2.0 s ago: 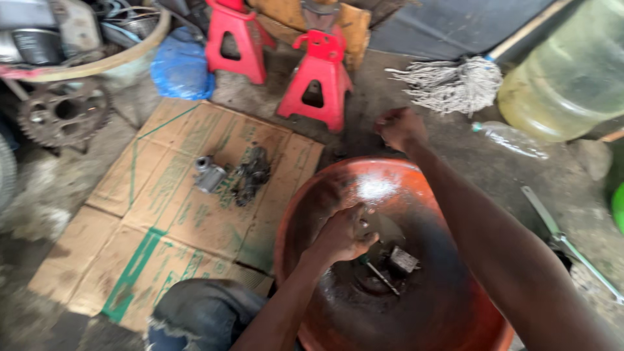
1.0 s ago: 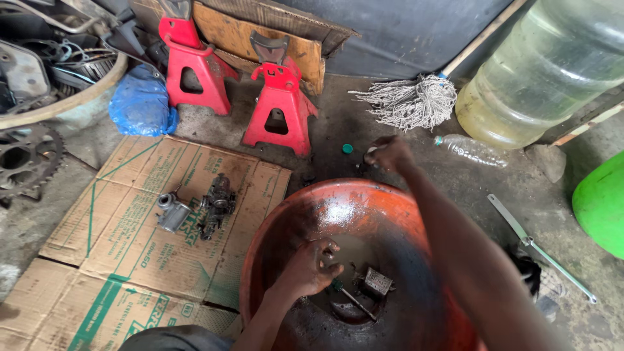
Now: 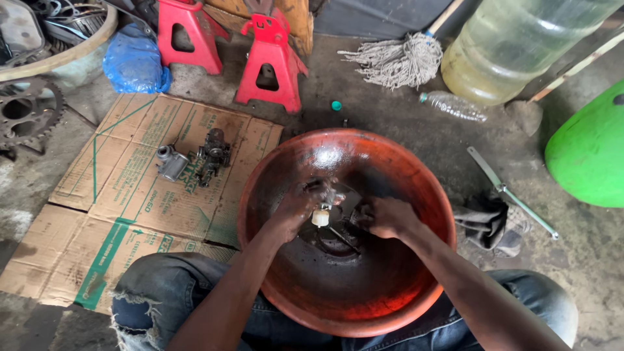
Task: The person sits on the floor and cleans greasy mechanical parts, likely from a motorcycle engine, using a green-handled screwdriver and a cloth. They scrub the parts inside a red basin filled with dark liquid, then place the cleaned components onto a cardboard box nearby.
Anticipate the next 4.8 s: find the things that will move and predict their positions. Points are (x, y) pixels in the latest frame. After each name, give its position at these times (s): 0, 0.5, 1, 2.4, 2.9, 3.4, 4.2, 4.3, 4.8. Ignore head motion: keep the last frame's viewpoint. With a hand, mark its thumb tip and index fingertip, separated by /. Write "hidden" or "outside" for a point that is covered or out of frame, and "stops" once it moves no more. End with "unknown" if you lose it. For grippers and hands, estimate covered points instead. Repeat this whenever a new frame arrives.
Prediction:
short brush with metal ferrule: (363, 214) (352, 190) (352, 189) (341, 188) (337, 193) (334, 196) (355, 175) (345, 183) (328, 193)
small metal engine part: (323, 200) (319, 193) (318, 196) (322, 197) (322, 196) (321, 197) (312, 193) (313, 194) (314, 205)
left hand: (327, 189)/(327, 184) (318, 177)/(318, 175) (318, 177)/(325, 178) (312, 182)/(324, 183) (308, 179)/(328, 183) (306, 178)/(330, 183) (304, 174)/(315, 180) (305, 175)/(313, 181) (307, 177)/(319, 179)
right hand: (367, 220)/(365, 201) (354, 204)/(351, 195) (345, 198)/(356, 186) (333, 188)/(331, 191) (333, 189)/(332, 190) (333, 188)/(337, 186) (354, 186)/(359, 171) (352, 199)/(351, 178) (322, 192)/(324, 190)

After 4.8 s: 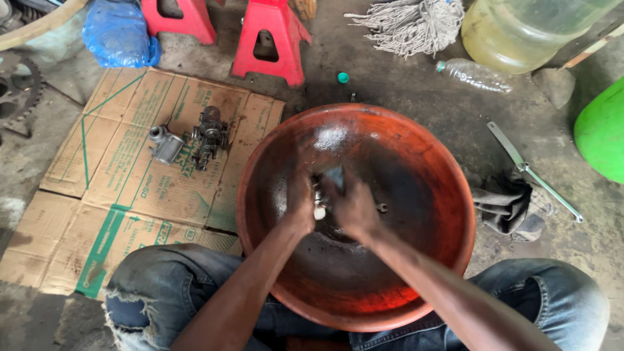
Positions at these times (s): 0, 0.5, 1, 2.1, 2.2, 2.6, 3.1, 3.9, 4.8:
short brush with metal ferrule: (333, 179) (331, 185) (340, 170) (353, 183) (338, 184) (339, 187) (353, 170) (327, 189) (339, 188)
left hand: (309, 163)/(323, 164) (312, 165)/(317, 171) (310, 158)/(321, 177) (320, 165)/(326, 175) (320, 165)/(328, 175) (315, 161)/(330, 170) (306, 159)/(317, 169) (314, 163)/(326, 169) (289, 152)/(303, 170)
right hand: (326, 179)/(328, 177) (329, 182)/(329, 178) (343, 172)/(341, 167) (357, 203)/(350, 174) (352, 201)/(347, 172) (356, 198)/(346, 175) (359, 182)/(353, 164) (340, 196)/(327, 178) (332, 184)/(334, 177)

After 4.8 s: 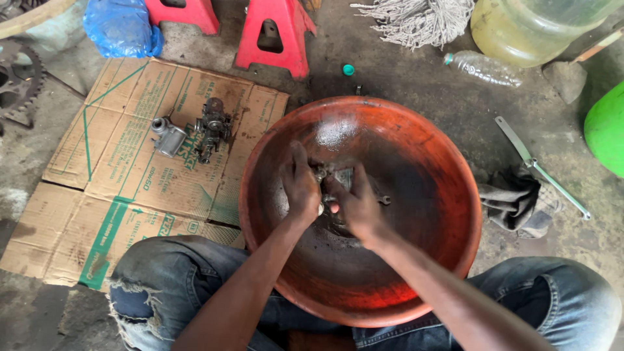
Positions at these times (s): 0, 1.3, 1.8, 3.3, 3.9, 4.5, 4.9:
short brush with metal ferrule: (342, 180) (342, 180) (341, 175) (359, 187) (359, 187) (360, 178) (360, 181)
small metal engine part: (320, 180) (318, 176) (319, 179) hidden hidden (321, 196) (322, 198)
small cream plastic cup filter: (321, 209) (323, 206) (324, 204) hidden hidden (334, 189) hidden
left hand: (292, 144)/(306, 162) (285, 148)/(302, 165) (286, 144)/(308, 155) (339, 159)/(343, 176) (342, 163)/(348, 173) (301, 142)/(324, 147) (295, 140)/(330, 167)
right hand: (335, 177)/(338, 169) (337, 168)/(340, 163) (335, 171)/(341, 161) (350, 190)/(356, 166) (354, 196)/(354, 179) (372, 185)/(359, 160) (340, 195)/(323, 176)

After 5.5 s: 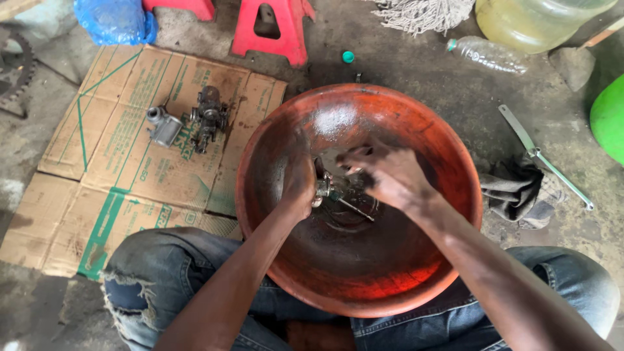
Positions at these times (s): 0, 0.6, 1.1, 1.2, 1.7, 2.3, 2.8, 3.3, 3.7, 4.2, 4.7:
short brush with metal ferrule: (357, 177) (355, 172) (340, 161) (355, 154) (366, 147) (371, 157) (358, 168) (343, 169) (355, 157) (352, 164) (357, 146)
small metal engine part: (321, 188) (329, 192) (331, 190) (332, 196) hidden hidden (318, 174) (327, 176) (334, 176) (332, 177) (322, 176)
left hand: (297, 134)/(322, 154) (326, 136)/(326, 167) (319, 139)/(331, 165) (313, 142)/(333, 167) (350, 201)/(335, 184) (342, 217)/(340, 201) (315, 152)/(323, 155) (330, 157)/(333, 158) (333, 159)/(332, 157) (330, 160)/(331, 160) (321, 150)/(326, 158)
right hand: (365, 190)/(335, 164) (351, 174)/(346, 166) (337, 165)/(340, 151) (344, 153)/(348, 147) (371, 167)/(365, 140) (380, 169)/(373, 151) (357, 177)/(356, 159) (337, 163)/(344, 159) (344, 157)/(348, 162) (345, 158)/(349, 155) (357, 154)/(365, 138)

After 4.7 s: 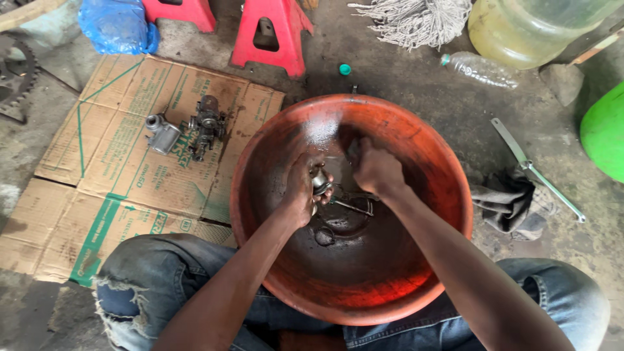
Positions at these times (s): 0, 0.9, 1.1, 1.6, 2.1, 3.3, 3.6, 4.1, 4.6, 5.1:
short brush with metal ferrule: (355, 153) (341, 180) (357, 156) (355, 161) (338, 172) (344, 171) (350, 154) (346, 164) (341, 189) (357, 182)
small metal engine part: (320, 182) (324, 182) (320, 184) (312, 179) (319, 179) (329, 181) (323, 184) (312, 188) (327, 193) (325, 188)
left hand: (319, 157)/(324, 165) (322, 169)/(324, 168) (310, 160)/(322, 171) (308, 153)/(317, 163) (303, 150)/(318, 159) (318, 145)/(328, 170) (303, 142)/(323, 166) (314, 170)/(319, 171) (325, 167)/(338, 173) (332, 162)/(337, 167)
right hand: (354, 161)/(362, 145) (336, 174)/(333, 168) (350, 154)/(351, 154) (350, 167)/(348, 159) (328, 173)/(326, 171) (336, 177)/(335, 172) (349, 159)/(357, 151) (347, 173)/(342, 154) (343, 185)/(327, 170) (369, 188)/(349, 167)

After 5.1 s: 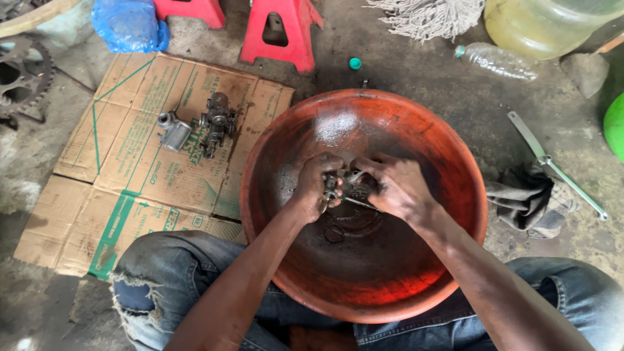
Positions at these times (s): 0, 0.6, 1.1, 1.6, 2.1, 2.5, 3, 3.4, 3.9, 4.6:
short brush with metal ferrule: (362, 179) (349, 184) (342, 180) (341, 179) (347, 175) (370, 174) (376, 180) stops
small metal engine part: (330, 185) (322, 184) (322, 167) (329, 178) (330, 182) (312, 162) (328, 152) (326, 147) (303, 158) (200, 165)
left hand: (337, 160)/(342, 164) (320, 157)/(328, 160) (311, 138)/(328, 157) (312, 140)/(330, 150) (321, 135)/(329, 150) (308, 148)/(315, 148) (322, 158)/(327, 144) (334, 157)/(330, 144) (322, 165)/(312, 145) (201, 164)/(194, 155)
right hand: (374, 186)/(354, 165) (354, 181)/(340, 166) (356, 183)/(337, 166) (360, 187)/(340, 165) (364, 181)/(348, 157) (380, 174)/(375, 160) (385, 181)/(386, 173) (391, 184)/(383, 168) (386, 184)/(384, 168) (376, 186)/(381, 169)

